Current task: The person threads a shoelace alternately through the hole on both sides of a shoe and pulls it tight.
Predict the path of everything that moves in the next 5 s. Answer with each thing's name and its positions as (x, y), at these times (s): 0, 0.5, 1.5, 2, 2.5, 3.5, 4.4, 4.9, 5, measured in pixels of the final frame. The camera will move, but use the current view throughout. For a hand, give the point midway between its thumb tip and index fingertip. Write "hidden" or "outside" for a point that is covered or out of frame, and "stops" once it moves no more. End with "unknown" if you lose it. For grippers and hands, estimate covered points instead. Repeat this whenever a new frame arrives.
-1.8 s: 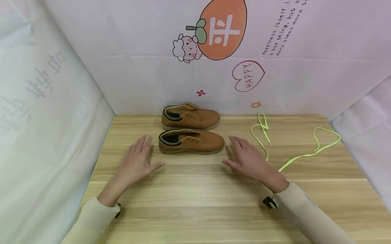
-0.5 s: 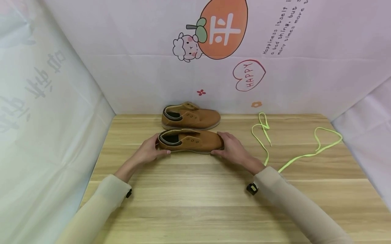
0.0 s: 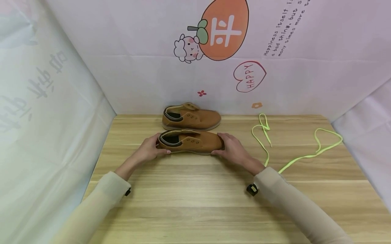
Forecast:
brown leather shoe: (191, 142) (190, 145) (190, 163) (190, 166) stops
left hand: (173, 144) (171, 147) (171, 166) (171, 169) (172, 163) (192, 169) (198, 170) stops
right hand: (219, 143) (218, 146) (221, 164) (220, 167) (227, 167) (261, 173) (264, 178) (261, 175) (259, 174)

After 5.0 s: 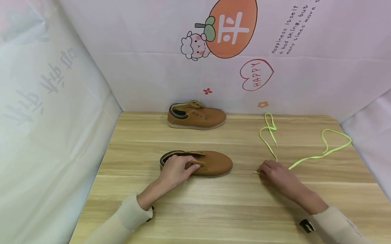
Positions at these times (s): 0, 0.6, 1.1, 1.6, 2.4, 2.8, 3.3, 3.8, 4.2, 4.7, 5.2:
neon yellow shoelace: (268, 134) (270, 138) (266, 146) (261, 151) (259, 152) stops
right hand: (264, 174) (245, 169) (228, 173) (215, 175) (210, 174) (208, 173) (208, 171) (209, 166) (205, 168) stops

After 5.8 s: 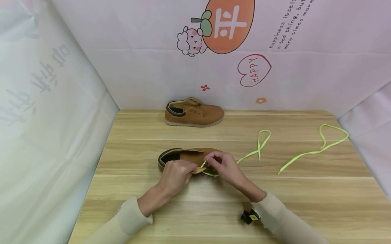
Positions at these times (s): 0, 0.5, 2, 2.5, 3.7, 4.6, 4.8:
neon yellow shoelace: (253, 153) (228, 170) (220, 172) (221, 171) (219, 171) stops
left hand: (197, 170) (198, 170) (200, 161) (200, 151) (198, 144) stops
right hand: (209, 160) (221, 147) (241, 130) (236, 130) (214, 150) (208, 152) (206, 151)

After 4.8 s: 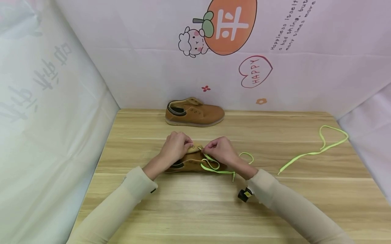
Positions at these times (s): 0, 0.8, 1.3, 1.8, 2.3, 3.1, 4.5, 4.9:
neon yellow shoelace: (218, 171) (217, 172) (220, 170) (223, 173) (219, 171) (218, 171) (203, 158) (205, 147)
left hand: (197, 145) (196, 146) (199, 145) (202, 153) (198, 151) stops
right hand: (207, 152) (205, 151) (207, 147) (208, 152) (204, 151) (206, 142) (255, 110) (264, 109)

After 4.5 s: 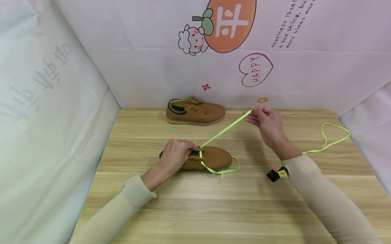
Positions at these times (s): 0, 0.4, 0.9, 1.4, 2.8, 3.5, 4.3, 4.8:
neon yellow shoelace: (202, 157) (204, 145) (207, 144) (208, 143) (202, 152) stops
left hand: (197, 148) (197, 149) (198, 149) (197, 149) (193, 150) (198, 160) stops
right hand: (255, 108) (265, 108) (276, 107) (277, 107) (240, 134) (225, 147) (210, 161) (206, 166)

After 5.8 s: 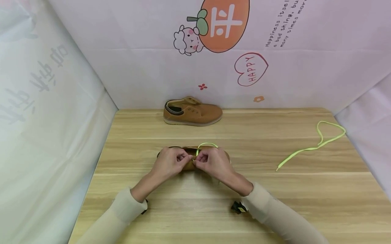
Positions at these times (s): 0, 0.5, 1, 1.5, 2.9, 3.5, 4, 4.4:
neon yellow shoelace: (198, 151) (200, 146) (199, 147) (199, 148) (198, 167) (201, 163) stops
right hand: (199, 163) (199, 160) (198, 162) (199, 164) (196, 160) (204, 147) (207, 144) (210, 145)

